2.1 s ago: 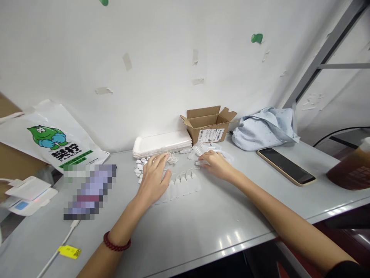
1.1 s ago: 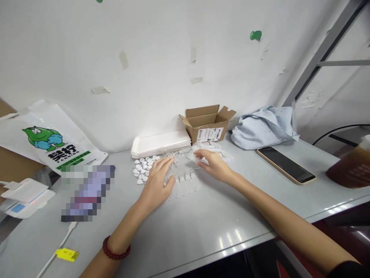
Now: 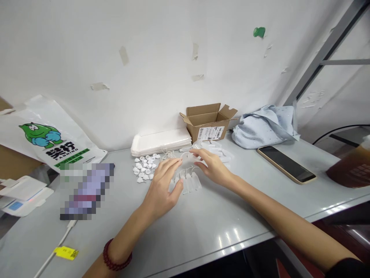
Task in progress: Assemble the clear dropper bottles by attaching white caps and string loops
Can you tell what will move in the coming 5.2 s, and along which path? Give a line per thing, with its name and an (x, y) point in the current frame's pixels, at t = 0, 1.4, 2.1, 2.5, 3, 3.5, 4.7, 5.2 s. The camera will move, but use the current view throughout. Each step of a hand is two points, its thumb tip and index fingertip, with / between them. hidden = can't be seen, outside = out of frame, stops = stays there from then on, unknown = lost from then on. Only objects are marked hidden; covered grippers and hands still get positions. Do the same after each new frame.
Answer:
clear dropper bottle: (189, 160) (185, 173) (186, 170) (187, 166) (190, 163) (189, 171) (199, 174) (200, 178)
white needle cap with loop: (182, 159) (179, 167) (181, 166) (182, 162) (185, 159) (187, 161) hidden hidden
left hand: (179, 178)/(185, 162) (179, 171)/(181, 171) (174, 174)/(174, 169) (156, 168)/(159, 166) (160, 169)/(163, 166) (188, 179)/(185, 161) (201, 178)/(204, 169) (203, 184)/(205, 173)
right hand: (197, 161)/(188, 152) (187, 177)/(178, 169) (188, 175)/(184, 169) (190, 171)/(185, 165) (193, 167)/(189, 163) (192, 171)/(186, 166) (203, 169)/(205, 175) (204, 174)/(209, 179)

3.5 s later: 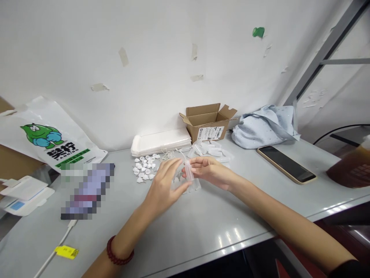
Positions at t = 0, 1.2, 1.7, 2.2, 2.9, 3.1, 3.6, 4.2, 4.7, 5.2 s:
clear dropper bottle: (188, 171) (199, 174) (200, 178) stops
white needle cap with loop: (186, 161) hidden hidden hidden hidden hidden hidden (198, 172) stops
left hand: (188, 179)/(185, 161) (201, 178)/(204, 169) (203, 185)/(204, 173) (202, 185)/(205, 173) (202, 185)/(205, 170) (202, 185)/(204, 170) (202, 186)/(203, 169) (166, 160)/(170, 159) (167, 166)/(176, 163) (161, 156)/(170, 148)
right hand: (191, 171)/(186, 166) (202, 169)/(205, 176) (203, 174)/(208, 179) (204, 175)/(206, 179) (203, 174)/(208, 178) (203, 174)/(208, 179) (204, 173)/(205, 178) (221, 171)/(214, 161) (214, 162)/(207, 160) (200, 163)/(197, 158)

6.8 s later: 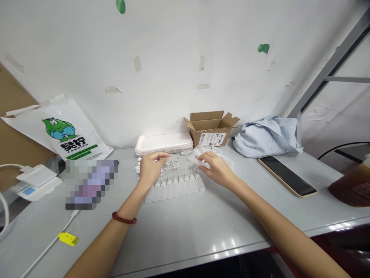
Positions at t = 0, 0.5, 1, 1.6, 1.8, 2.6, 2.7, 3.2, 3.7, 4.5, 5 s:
clear dropper bottle: (199, 163) (197, 162) (192, 164) (193, 164) (192, 164) (194, 167) (194, 167) (195, 166) (196, 173) (201, 177) (202, 180)
white needle cap with loop: (168, 158) (173, 157) (185, 164) (186, 164) (186, 164) (189, 166) (190, 166) (195, 159) (196, 164) (200, 167) hidden
left hand: (167, 157)/(169, 157) (173, 157)/(174, 156) (186, 164)/(186, 163) (187, 165)/(186, 164) (186, 165)/(186, 164) (191, 167)/(191, 167) (191, 167)/(192, 167) (196, 171)/(192, 161) (201, 182)/(199, 161) (205, 183)/(203, 167) (208, 183)/(207, 169)
right hand: (200, 166)/(197, 162) (199, 166)/(198, 162) (197, 166)/(195, 162) (196, 167)/(193, 161) (196, 166)/(192, 160) (192, 171)/(191, 167) (192, 171)/(191, 167) (196, 166)/(194, 165) (198, 167)/(192, 167) (199, 175)/(199, 180) (201, 175)/(209, 179)

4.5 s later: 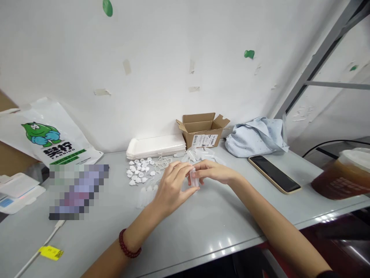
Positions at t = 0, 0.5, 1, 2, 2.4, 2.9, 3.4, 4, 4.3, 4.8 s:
clear dropper bottle: (194, 178) (198, 181) (199, 183) stops
white needle cap with loop: (193, 169) hidden hidden (195, 175) stops
left hand: (197, 185)/(195, 169) (201, 184)/(199, 171) (204, 187)/(198, 178) (161, 160)/(165, 162) (157, 160)/(160, 163) (160, 167)/(170, 164) (164, 167)/(171, 163) (160, 161)/(165, 157) (162, 162)/(167, 158) (164, 163)/(168, 159)
right hand: (191, 177)/(191, 182) (194, 176)/(202, 180) (197, 178)/(198, 180) (196, 175)/(201, 180) (197, 178)/(202, 182) (197, 178)/(202, 182) (199, 160)/(198, 164) (195, 163)/(189, 156) stops

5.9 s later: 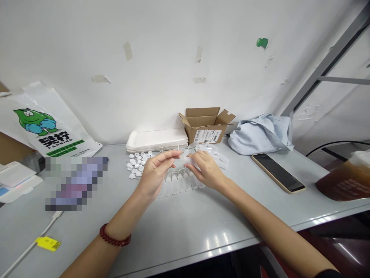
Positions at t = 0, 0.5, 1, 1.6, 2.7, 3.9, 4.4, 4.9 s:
clear dropper bottle: (187, 161) (188, 164) (186, 164) (189, 166) (205, 180) (205, 180) (203, 181) (202, 180)
white needle cap with loop: (179, 155) (184, 160) (182, 160) (189, 158) hidden (202, 172) (200, 172) (199, 172)
left hand: (176, 160)/(181, 153) (185, 163)/(185, 160) (183, 163)/(181, 159) (195, 172)/(194, 159) (207, 186)/(206, 170) (151, 184)/(131, 193) (153, 183)/(132, 194) (153, 179)/(131, 193)
right hand: (186, 165)/(185, 160) (185, 166)/(184, 158) (187, 167)/(182, 161) (190, 159)/(190, 159) (204, 172)/(211, 178) (200, 174)/(211, 180) (199, 175)/(209, 181) (197, 175)/(206, 180)

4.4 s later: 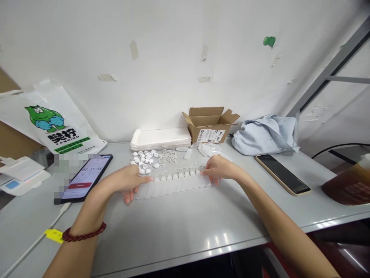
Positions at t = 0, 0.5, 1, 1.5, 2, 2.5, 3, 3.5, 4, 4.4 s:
clear dropper bottle: hidden hidden hidden hidden hidden hidden (193, 160) (195, 159) (191, 160) (184, 163)
white needle cap with loop: hidden hidden hidden hidden hidden hidden hidden (162, 155) (172, 146) (180, 151)
left hand: (157, 181)/(136, 191) (156, 177)/(135, 190) (154, 176)/(133, 189) (148, 168)/(135, 179) (157, 165)/(164, 167) (156, 166)/(162, 167) (157, 165)/(163, 167) (156, 160)/(164, 157) (165, 160)/(173, 144) (174, 166)/(183, 150)
right hand: (202, 174)/(212, 180) (200, 174)/(209, 180) (201, 172)/(210, 179) (203, 165)/(211, 173) (199, 157)/(189, 155) (192, 157)/(185, 155) (192, 156)/(188, 157) (195, 154)/(191, 156) (191, 161)/(189, 161) (189, 167)/(186, 168)

